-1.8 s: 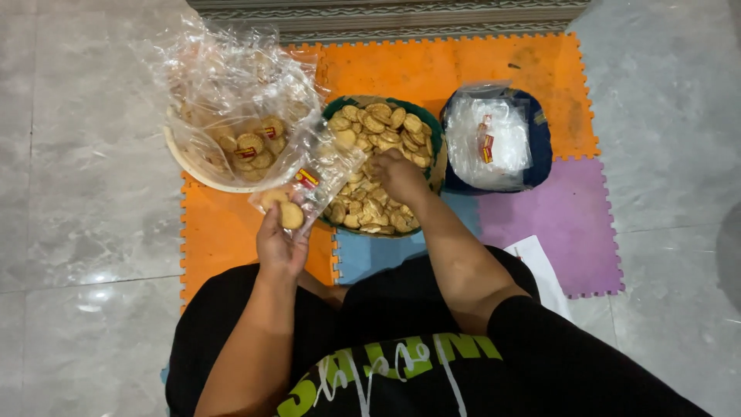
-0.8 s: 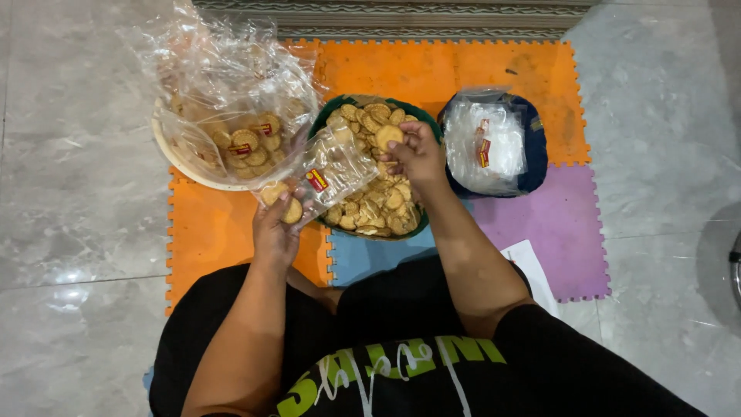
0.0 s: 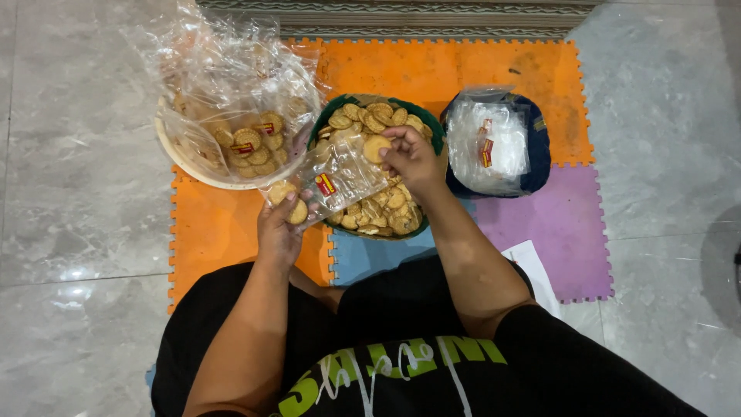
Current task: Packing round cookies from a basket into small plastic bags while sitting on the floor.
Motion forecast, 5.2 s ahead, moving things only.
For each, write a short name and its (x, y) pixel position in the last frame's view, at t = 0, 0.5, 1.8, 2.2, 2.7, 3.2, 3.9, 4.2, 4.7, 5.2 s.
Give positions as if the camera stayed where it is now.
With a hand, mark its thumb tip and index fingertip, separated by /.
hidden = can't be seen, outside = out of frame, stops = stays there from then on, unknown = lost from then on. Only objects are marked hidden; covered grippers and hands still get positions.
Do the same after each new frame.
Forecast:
small clear plastic cookie bag with red label: (328, 183) (327, 183) (330, 193) (339, 232) (336, 233) (338, 242) (346, 248) (330, 208) (316, 204) (337, 201)
round golden cookie: (376, 148) (382, 145) (371, 161) (359, 187) (360, 161) (356, 194) (352, 229) (342, 198) (325, 195) (337, 203)
left hand: (292, 194)/(287, 191) (290, 194)/(285, 192) (239, 193)/(305, 175) (302, 180)/(360, 177) (317, 188)/(357, 185) (315, 194)/(369, 206) (336, 194)/(377, 204) (254, 188)/(329, 187) (275, 210)/(280, 207) (321, 208)/(321, 197)
right hand: (381, 150)/(387, 133) (387, 144)/(390, 129) (369, 163)/(372, 152) (358, 192)/(359, 183) (364, 168)/(359, 149) (362, 193)/(364, 185) (372, 227)/(360, 221) (356, 193)/(351, 184) (355, 198)/(341, 187) (356, 209)/(349, 187)

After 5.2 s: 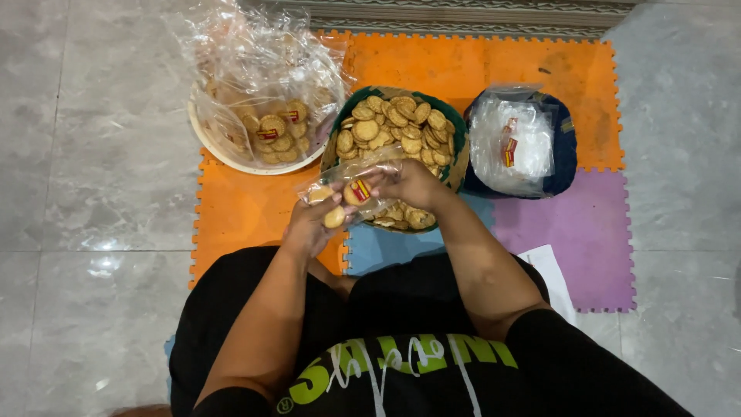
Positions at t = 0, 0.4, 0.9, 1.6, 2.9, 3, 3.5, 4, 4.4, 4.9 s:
small clear plastic cookie bag with red label: (355, 190) (355, 189) (358, 190) (358, 193) (349, 182) (343, 177) (337, 175) (339, 177) (343, 179) (346, 180)
round golden cookie: (355, 192) (355, 194) (352, 193) (344, 191) (332, 182) (326, 180) (321, 179) (321, 180) stops
round golden cookie: hidden hidden hidden hidden hidden hidden hidden (412, 133) (398, 135) (387, 165)
left hand: (339, 196)/(339, 186) (345, 200)/(336, 185) (350, 206)/(338, 192) (322, 181)/(336, 190) (333, 195)/(326, 188) (325, 192)/(319, 186) (318, 190)/(312, 186) (319, 191)/(312, 183) (323, 192)/(317, 185) (324, 194)/(317, 188)
right hand: (374, 200)/(368, 177) (372, 200)/(363, 180) (384, 200)/(372, 188) (382, 199)/(367, 186) (393, 161)/(387, 148) (417, 139)/(414, 134) (453, 157)/(459, 150) (419, 140)/(426, 120) (407, 142)/(416, 123) (388, 159)/(386, 144)

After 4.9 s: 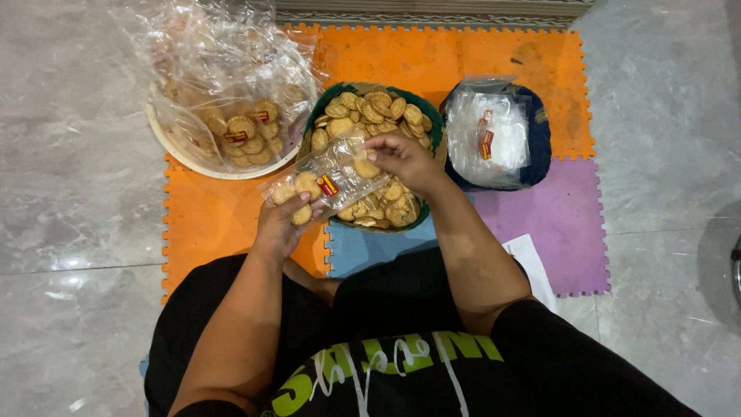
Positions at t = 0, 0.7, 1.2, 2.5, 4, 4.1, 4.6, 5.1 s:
small clear plastic cookie bag with red label: (326, 182) (329, 186) (333, 187) (358, 178) (365, 221) (348, 205) (294, 165) (309, 161)
round golden cookie: (307, 185) (313, 186) (318, 187) (343, 174) hidden hidden hidden hidden
round golden cookie: (367, 164) (352, 180) (347, 188) (353, 188) (359, 235) (341, 220) (304, 177) (313, 173)
left hand: (305, 196)/(298, 191) (310, 198)/(304, 192) (316, 201)/(309, 191) (331, 161)/(336, 167) (356, 248)/(362, 220) (332, 226)/(334, 196) (292, 188)/(293, 173) (302, 181)/(306, 159)
right hand: (368, 158)/(365, 144) (355, 191)/(350, 164) (360, 192)/(349, 169) (381, 183)/(370, 172) (380, 212)/(388, 206) (392, 166)/(392, 162) (360, 200)/(365, 199) (345, 141)/(354, 114)

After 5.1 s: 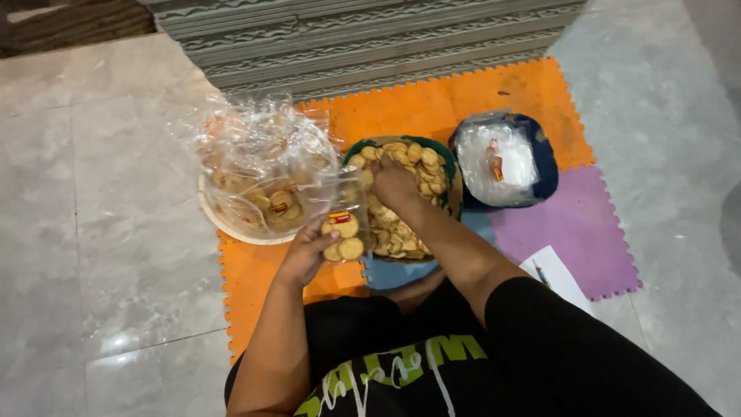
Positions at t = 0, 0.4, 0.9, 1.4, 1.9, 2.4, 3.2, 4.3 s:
small clear plastic cookie bag with red label: (340, 215) (359, 216) (380, 228) (376, 233) (376, 238) (376, 239) (373, 242) (355, 223)
round golden cookie: (346, 226) (363, 228) (378, 243) (375, 244) hidden hidden hidden hidden
round golden cookie: hidden hidden (411, 154) (390, 188) (383, 212) (381, 220) (368, 233) (342, 216)
left hand: (337, 235)/(337, 214) (356, 229)/(357, 214) (371, 245)/(375, 226) (370, 247)/(371, 226) (370, 252)/(372, 233) (372, 255)/(372, 229) (378, 244)/(375, 229) (354, 222)/(349, 203)
right hand: (370, 190)/(375, 164) (397, 170)/(394, 160) (420, 157)/(423, 144) (395, 188)/(395, 172) (398, 208)/(391, 204) (393, 222)/(387, 212) (381, 229)/(375, 218) (410, 195)/(420, 180)

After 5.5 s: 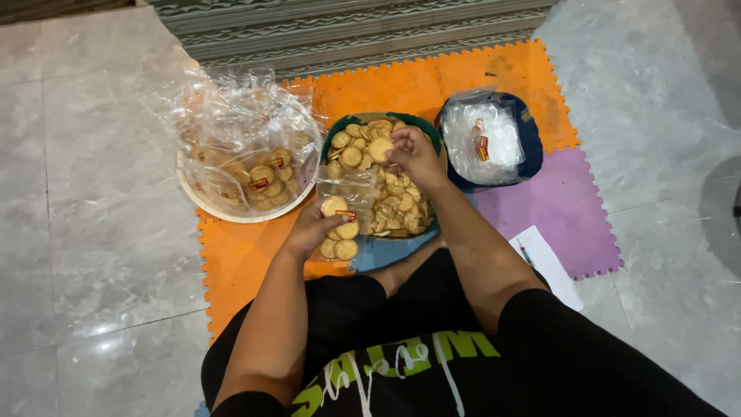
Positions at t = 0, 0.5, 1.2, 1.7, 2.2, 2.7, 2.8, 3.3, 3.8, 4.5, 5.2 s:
small clear plastic cookie bag with red label: (345, 214) (351, 221) (355, 226) (352, 227) (350, 225) (348, 221) (348, 220) (351, 221) (381, 211) (376, 217) (382, 212)
round golden cookie: (333, 208) (342, 214) (346, 216) (346, 219) (344, 217) (340, 213) (339, 213) (343, 212) hidden hidden hidden
round golden cookie: (381, 149) (363, 169) (366, 195) (367, 201) (364, 205) (359, 209) (358, 209) (361, 215) hidden hidden hidden
left hand: (352, 224)/(345, 206) (357, 230)/(353, 211) (353, 229)/(353, 212) (356, 233)/(353, 217) (355, 234)/(352, 214) (358, 232)/(352, 207) (357, 231)/(350, 207) (356, 219)/(353, 203) (364, 187)/(363, 186) (356, 183)/(359, 192) (352, 183)/(355, 187)
right hand: (387, 151)/(394, 135) (370, 171)/(370, 154) (365, 191)/(356, 185) (365, 207)/(351, 196) (367, 209)/(355, 199) (363, 207)/(355, 197) (361, 204)/(356, 194) (365, 209)/(355, 200) (377, 187)/(375, 177) (364, 191)/(368, 185) (381, 165)/(383, 171)

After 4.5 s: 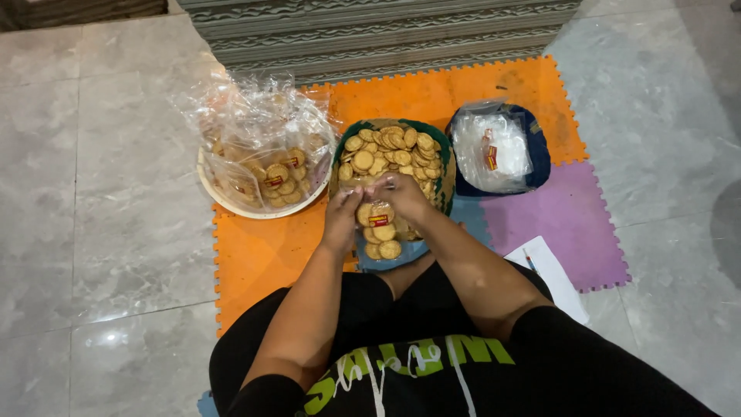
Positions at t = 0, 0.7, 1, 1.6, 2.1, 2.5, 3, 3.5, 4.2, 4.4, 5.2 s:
right hand: (367, 195)/(371, 188) (385, 169)/(387, 175) (379, 174)/(382, 182) (368, 187)/(373, 191) (372, 181)/(375, 185) (384, 169)/(389, 174) (368, 190)/(375, 192) (382, 176)/(391, 181) (370, 189)/(377, 192) (383, 180)/(389, 184) (381, 182)/(386, 186)

